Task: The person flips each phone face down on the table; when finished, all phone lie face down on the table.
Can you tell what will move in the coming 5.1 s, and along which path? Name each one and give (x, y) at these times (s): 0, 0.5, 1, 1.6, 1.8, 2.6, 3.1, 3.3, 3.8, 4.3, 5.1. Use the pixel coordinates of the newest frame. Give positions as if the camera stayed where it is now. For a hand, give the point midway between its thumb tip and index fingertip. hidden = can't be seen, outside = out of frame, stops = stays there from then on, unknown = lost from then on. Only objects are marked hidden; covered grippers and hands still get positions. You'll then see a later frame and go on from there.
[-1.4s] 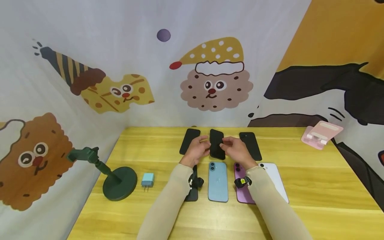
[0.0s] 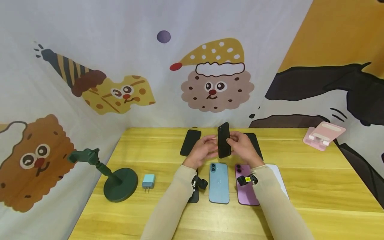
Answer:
black smartphone: (224, 140) (225, 140) (228, 143) (229, 146) stops
left hand: (218, 141) (219, 141) (222, 143) (223, 145) (222, 145) (211, 142) (189, 138) (183, 136) (186, 137) (185, 140) (197, 139)
right hand: (228, 137) (232, 137) (237, 140) (238, 145) (238, 145) (228, 140) (211, 140) (205, 140) (199, 142) stops

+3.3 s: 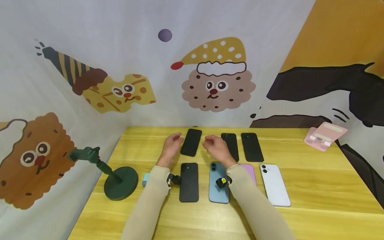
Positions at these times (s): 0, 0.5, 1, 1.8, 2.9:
black smartphone: (191, 142) (192, 143) (192, 144) (196, 143) (201, 140)
left hand: (183, 136) (186, 137) (185, 139) (197, 139) (195, 140)

